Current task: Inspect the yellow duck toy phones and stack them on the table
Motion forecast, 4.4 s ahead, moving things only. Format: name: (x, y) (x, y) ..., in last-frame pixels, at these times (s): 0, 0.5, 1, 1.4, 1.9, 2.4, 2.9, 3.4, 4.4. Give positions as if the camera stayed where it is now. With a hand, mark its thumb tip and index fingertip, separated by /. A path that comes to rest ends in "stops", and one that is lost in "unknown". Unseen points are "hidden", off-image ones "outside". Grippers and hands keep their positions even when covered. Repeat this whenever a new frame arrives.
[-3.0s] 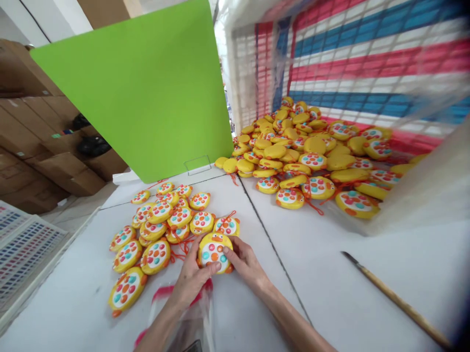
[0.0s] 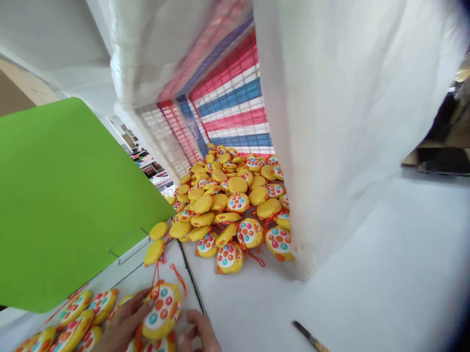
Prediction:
yellow duck toy phone: (162, 309) outside outside outside outside outside outside outside outside
yellow duck toy phone: (154, 252) (154, 252) (154, 252) (154, 252) (154, 252) (154, 252) (154, 252) (154, 252) (163, 306)
red lanyard cord: (178, 279) (184, 314) outside (215, 331) (213, 325) stops
left hand: (156, 295)/(160, 286) outside/(152, 326) outside outside outside outside outside outside (162, 333)/(149, 301)

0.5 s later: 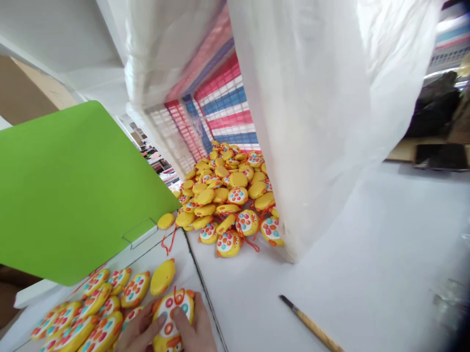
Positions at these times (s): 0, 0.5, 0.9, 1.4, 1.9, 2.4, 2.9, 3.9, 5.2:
yellow duck toy phone: (174, 315) outside outside outside outside outside outside outside outside
yellow duck toy phone: (163, 277) (163, 277) (163, 277) (163, 277) (163, 277) (163, 277) (163, 277) (167, 282) outside
wooden-handled craft knife: (312, 326) (312, 326) (312, 326) (312, 326) (312, 326) (312, 326) (312, 326) (312, 326) outside
red lanyard cord: (187, 286) (193, 324) (213, 300) (211, 296) (211, 296) (211, 296) (211, 296) (211, 296) hidden
left hand: (159, 310)/(160, 295) outside outside outside outside outside outside (169, 299)/(158, 275) outside
right hand: (179, 302)/(185, 294) (187, 293)/(180, 309) (168, 323)/(172, 308) outside outside outside outside (164, 328)/(168, 333) outside/(234, 343)

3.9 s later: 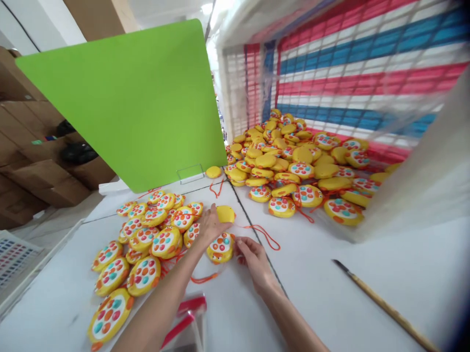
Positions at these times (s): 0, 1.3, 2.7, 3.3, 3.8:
yellow duck toy phone: (224, 214) (197, 314) (166, 255) stops
wooden-handled craft knife: (383, 305) (288, 284) (171, 263) (170, 262) (167, 262)
left hand: (231, 225)/(219, 206) (180, 313)/(184, 298) (149, 242)/(156, 233) stops
right hand: (237, 239)/(234, 244) (283, 278)/(288, 271) (172, 248)/(176, 260) stops

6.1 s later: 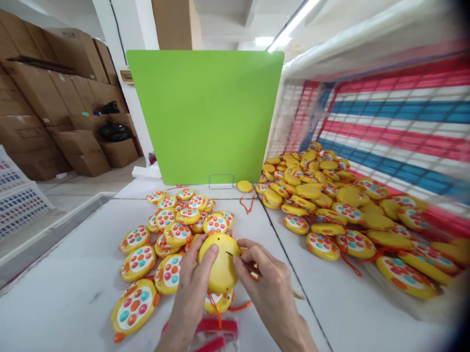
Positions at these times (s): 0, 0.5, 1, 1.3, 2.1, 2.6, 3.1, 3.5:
yellow duck toy phone: hidden hidden (233, 259) (242, 271) (235, 252) (235, 260) (239, 267) (241, 268)
wooden-handled craft knife: (263, 275) (280, 274) (371, 343) outside stops
right hand: (239, 257)/(242, 269) (259, 255)/(262, 266) unknown

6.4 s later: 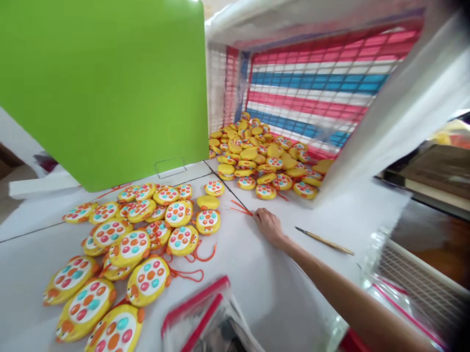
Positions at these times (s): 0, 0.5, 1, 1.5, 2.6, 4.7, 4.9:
yellow duck toy phone: (208, 202) (237, 223) (241, 242) (253, 279) (264, 346) (217, 254) (217, 254)
yellow duck toy phone: (214, 188) (214, 188) (214, 188) (214, 188) (214, 188) hidden (268, 237)
red lanyard cord: (242, 208) (281, 243) (286, 243) (286, 243) (286, 243) (286, 243) hidden
right hand: (257, 216)/(256, 218) (301, 265)/(295, 259) (315, 290)/(307, 285) (297, 292)/(280, 282) outside unknown

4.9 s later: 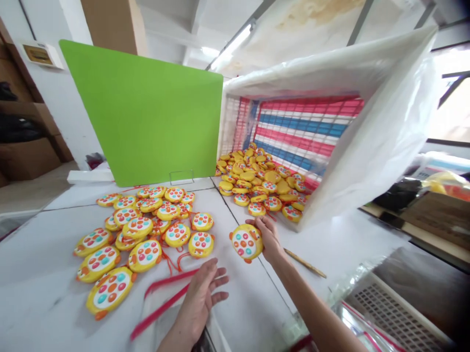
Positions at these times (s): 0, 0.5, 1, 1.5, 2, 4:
yellow duck toy phone: (247, 242) (219, 282) (222, 287) (226, 295) (228, 295) hidden
yellow duck toy phone: (257, 209) (257, 209) (257, 209) (257, 209) (257, 209) (243, 229)
left hand: (215, 263)/(217, 260) (224, 286)/(213, 264) (215, 279)/(217, 274) (236, 307)/(218, 272) (235, 308)/(218, 273) unknown
right hand: (254, 216)/(254, 221) (240, 249)/(235, 249) (235, 293)/(228, 280) (241, 287)/(230, 277) (240, 286)/(229, 280) (245, 236)/(241, 226)

